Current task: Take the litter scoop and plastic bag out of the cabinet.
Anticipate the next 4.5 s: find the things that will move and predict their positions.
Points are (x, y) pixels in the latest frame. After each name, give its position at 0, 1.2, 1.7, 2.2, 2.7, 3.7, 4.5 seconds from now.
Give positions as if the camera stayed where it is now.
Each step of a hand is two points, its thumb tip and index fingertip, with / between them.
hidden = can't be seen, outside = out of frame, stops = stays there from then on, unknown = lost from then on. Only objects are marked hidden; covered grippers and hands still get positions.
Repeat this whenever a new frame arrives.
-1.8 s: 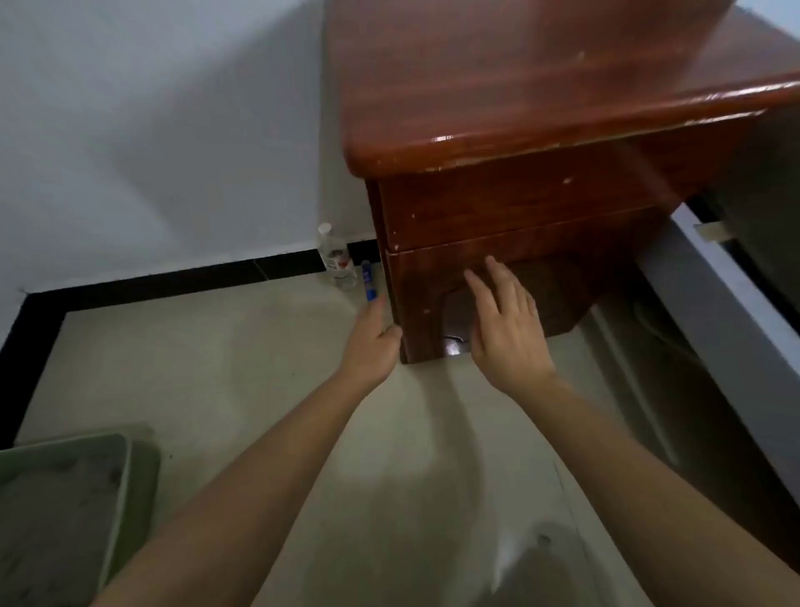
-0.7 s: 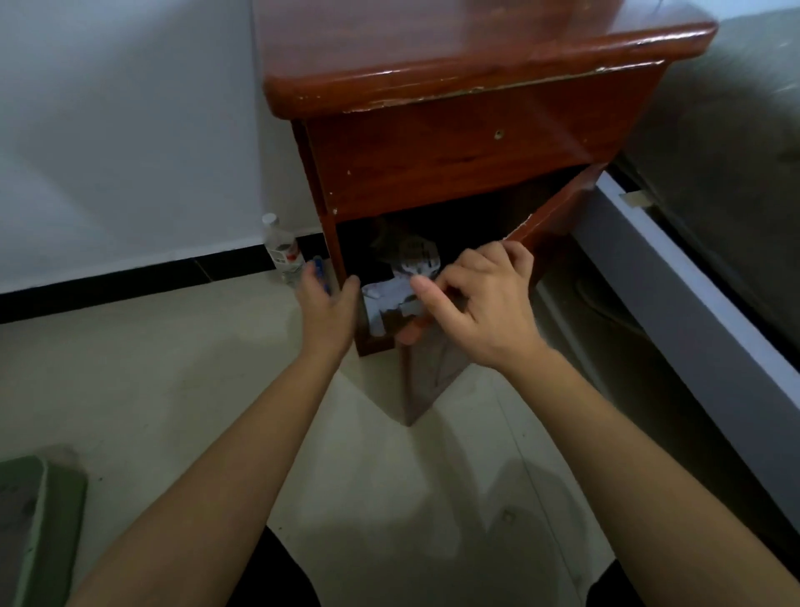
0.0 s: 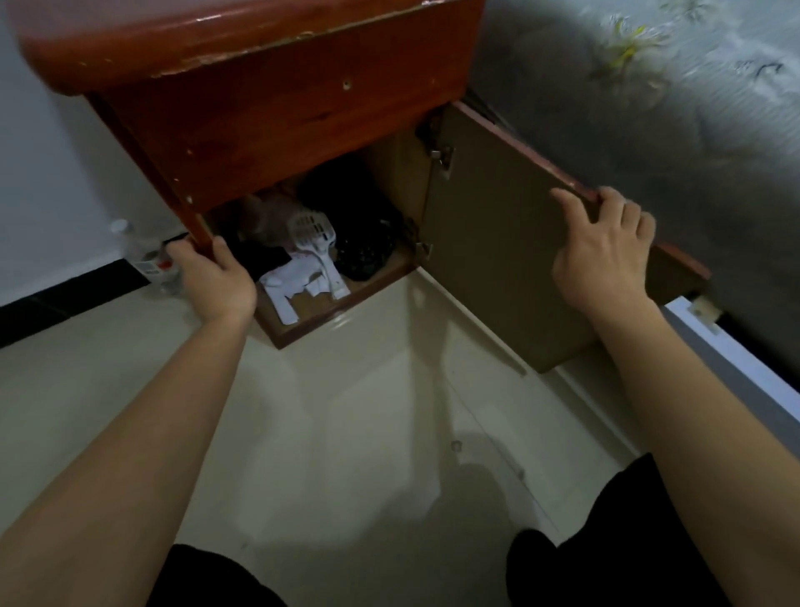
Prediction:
red-brown wooden cabinet door: (531, 244) (481, 245) stops
white slotted litter scoop: (318, 243) (312, 252) (316, 251) (329, 245) (354, 267) (336, 351) (302, 439)
translucent plastic bag with red print: (271, 219) (271, 219) (271, 219) (271, 219) (277, 225) (294, 357) (242, 507)
left hand: (212, 239)/(196, 240) (321, 377)/(296, 351) (322, 378)/(296, 348) (301, 345)/(297, 362) (295, 264)/(275, 237) (297, 389)/(284, 376) (266, 334)/(256, 337)
right hand: (575, 253)/(567, 186) (321, 277)/(332, 259) (332, 273)/(338, 260) (347, 268)/(357, 259) (371, 290)/(379, 288) (352, 379)/(359, 375) (373, 309)/(375, 277)

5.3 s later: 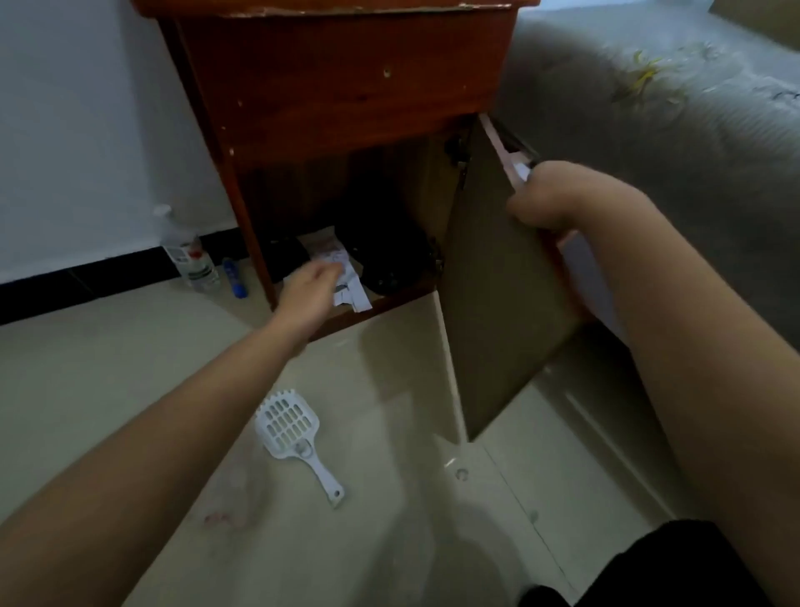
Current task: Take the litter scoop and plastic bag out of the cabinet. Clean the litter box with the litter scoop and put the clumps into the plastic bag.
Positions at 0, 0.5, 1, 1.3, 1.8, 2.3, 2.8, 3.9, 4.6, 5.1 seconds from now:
red-brown wooden cabinet door: (506, 282) (388, 236) (386, 221) (388, 220) (388, 220) (388, 220) hidden hidden hidden hidden
white slotted litter scoop: (298, 438) (298, 438) (298, 438) (298, 438) (250, 415) outside outside outside outside outside
translucent plastic bag with red print: (234, 488) (234, 488) (234, 488) (234, 488) (158, 461) outside outside outside outside outside
left hand: (337, 264)/(344, 269) (270, 269)/(288, 267) (246, 250)/(257, 256) (220, 414)/(184, 404) (141, 459)/(148, 453) outside outside outside outside outside
right hand: (519, 206)/(526, 209) (353, 183)/(388, 182) (329, 235)/(343, 206) (304, 399)/(328, 370) (263, 446)/(275, 448) outside outside outside outside outside

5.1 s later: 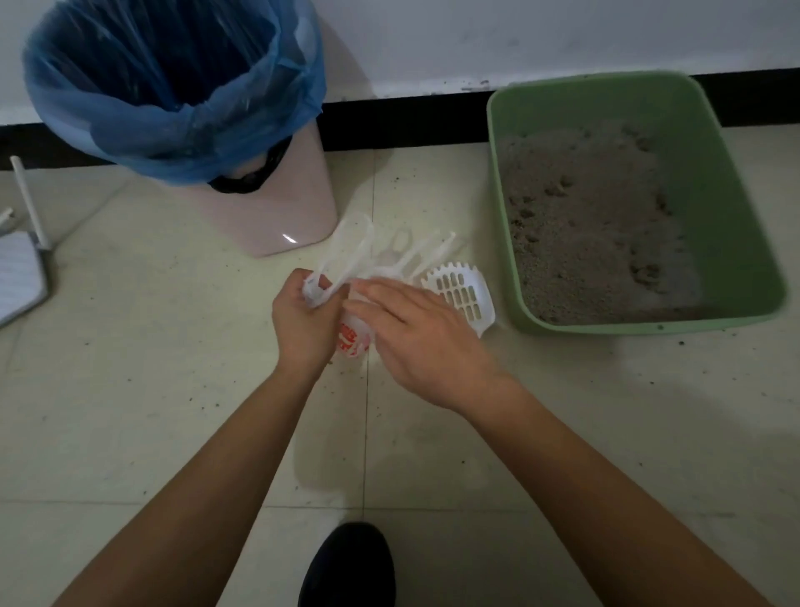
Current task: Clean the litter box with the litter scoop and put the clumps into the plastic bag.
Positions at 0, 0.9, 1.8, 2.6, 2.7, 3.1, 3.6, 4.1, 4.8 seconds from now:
white slotted litter scoop: (460, 302) (460, 302) (460, 302) (460, 302) (459, 301) (479, 293) (534, 212) outside (750, 176)
translucent plastic bag with red print: (362, 294) (393, 303) (401, 306) (392, 302) (385, 284) (412, 296) (394, 302) (417, 265) (417, 265)
left hand: (344, 285)/(329, 294) (354, 281)/(312, 271) (376, 347)/(375, 271) (365, 289)/(320, 291) (359, 293)/(313, 285) (383, 282)/(399, 272) (412, 308)/(405, 280) (542, 173)/(511, 164) (515, 224)/(492, 210)
right hand: (386, 330)/(354, 297) (433, 311)/(422, 262) (434, 344)/(452, 261) (459, 362)/(471, 325) (466, 382)/(482, 327) (479, 340)/(493, 308) (537, 270)/(547, 250) (767, 168)/(782, 171) (726, 219)/(724, 207)

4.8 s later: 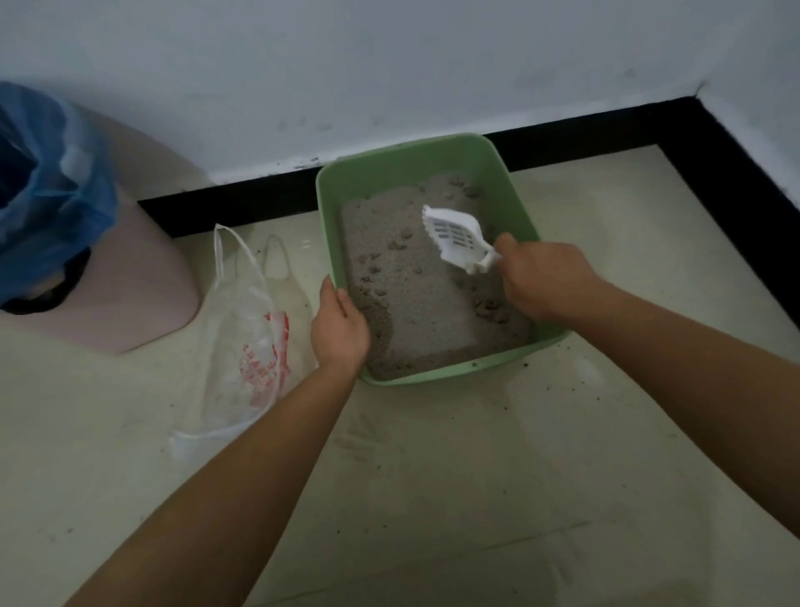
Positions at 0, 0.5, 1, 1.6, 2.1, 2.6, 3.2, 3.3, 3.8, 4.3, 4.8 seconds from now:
white slotted litter scoop: (461, 243) (413, 253) (409, 309) (383, 260) (407, 244) (437, 267) (450, 271) (432, 295) (416, 289) (403, 294) (366, 277)
translucent plastic bag with red print: (240, 357) (240, 357) (240, 357) (240, 357) (240, 357) (240, 357) (240, 357) (240, 357) (240, 357) (244, 366) (289, 361)
left hand: (339, 290)/(324, 278) (331, 290)/(328, 284) (330, 290)/(329, 284) (329, 290)/(327, 282) (330, 288)/(336, 287) (339, 314)/(345, 326) (344, 317)/(345, 332) (344, 320)/(347, 334) (324, 330)/(335, 328) (232, 359)/(210, 324) (234, 337)/(234, 339)
right hand: (506, 261)/(506, 250) (443, 261)/(453, 268) (426, 308)/(452, 340) (403, 267)/(407, 297) (450, 271)/(449, 296) (484, 290)/(485, 321) (488, 305)/(484, 340) (483, 316)/(483, 351) (467, 316)/(466, 347) (455, 325)/(455, 356) (417, 307)/(417, 338)

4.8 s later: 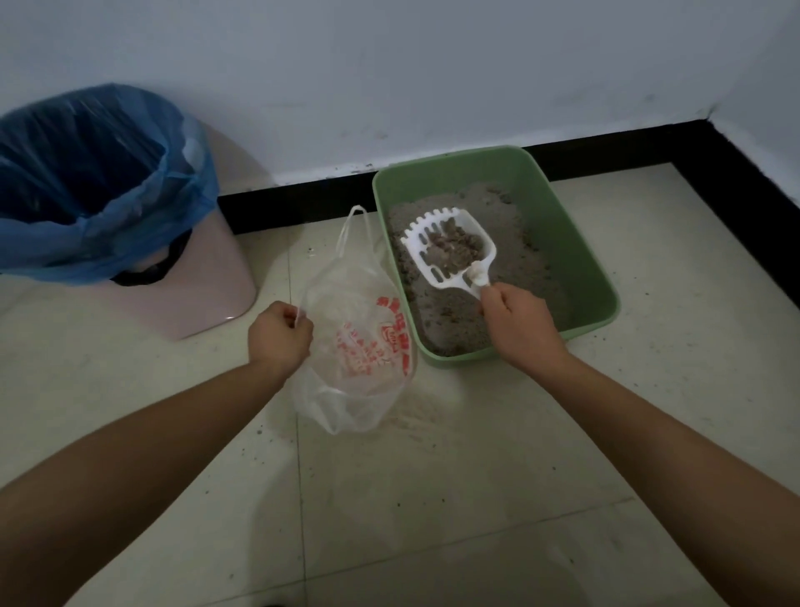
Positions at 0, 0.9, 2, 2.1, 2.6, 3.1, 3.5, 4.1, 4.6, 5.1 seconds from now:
white slotted litter scoop: (452, 253) (486, 242) (520, 286) (493, 287) (439, 260) (434, 244) (472, 230) (489, 239) (484, 249) (487, 237)
translucent plastic bag with red print: (356, 340) (357, 343) (342, 327) stops
left hand: (305, 318)/(304, 320) (333, 286)/(312, 265) (400, 273)/(388, 264) (399, 273)/(388, 267) (396, 276)/(388, 268) (397, 272)/(387, 264) (399, 271)/(397, 273) (398, 283)/(399, 296) (391, 296)/(402, 308) (388, 300)/(401, 298)
right hand: (486, 286)/(483, 316) (519, 250)/(528, 258) (545, 282)/(553, 292) (518, 286)/(519, 290) (448, 265)/(468, 291) (442, 255)/(456, 279) (490, 259)/(498, 288) (509, 277)/(519, 308) (511, 280)/(521, 310) (508, 273)/(519, 304)

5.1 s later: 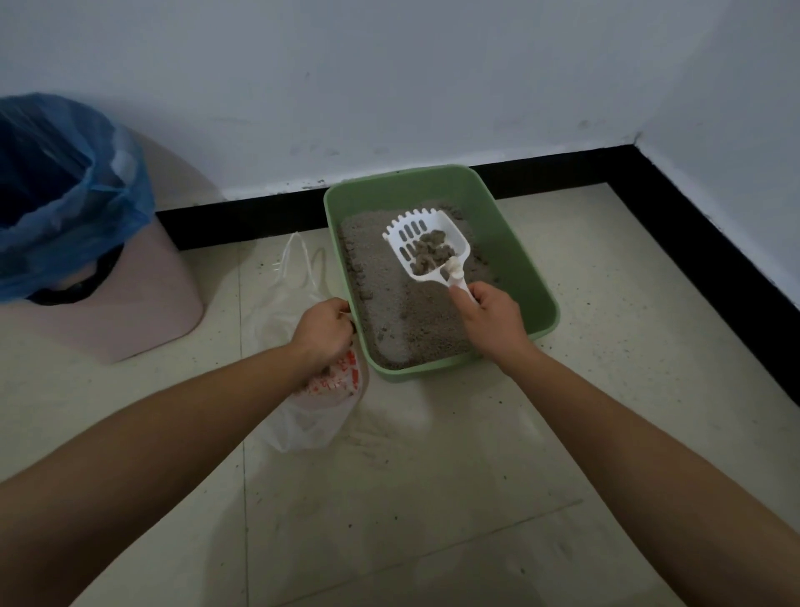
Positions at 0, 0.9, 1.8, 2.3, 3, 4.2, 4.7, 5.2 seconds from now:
white slotted litter scoop: (431, 250) (323, 305) (439, 328) (457, 316) (423, 295) (384, 278) (369, 248) (401, 230)
translucent plastic bag with red print: (298, 357) (307, 368) (290, 341) stops
left hand: (338, 314)/(353, 312) (258, 318)/(245, 282) (341, 271)/(330, 261) (346, 275)/(341, 267) (342, 274)/(338, 264) stops
right hand: (453, 285)/(464, 315) (365, 331)/(368, 327) (465, 307)/(478, 316) (470, 300)/(489, 298) (457, 285)/(458, 288) (398, 289)/(398, 314) (378, 258)/(366, 274) (425, 258)/(413, 274)

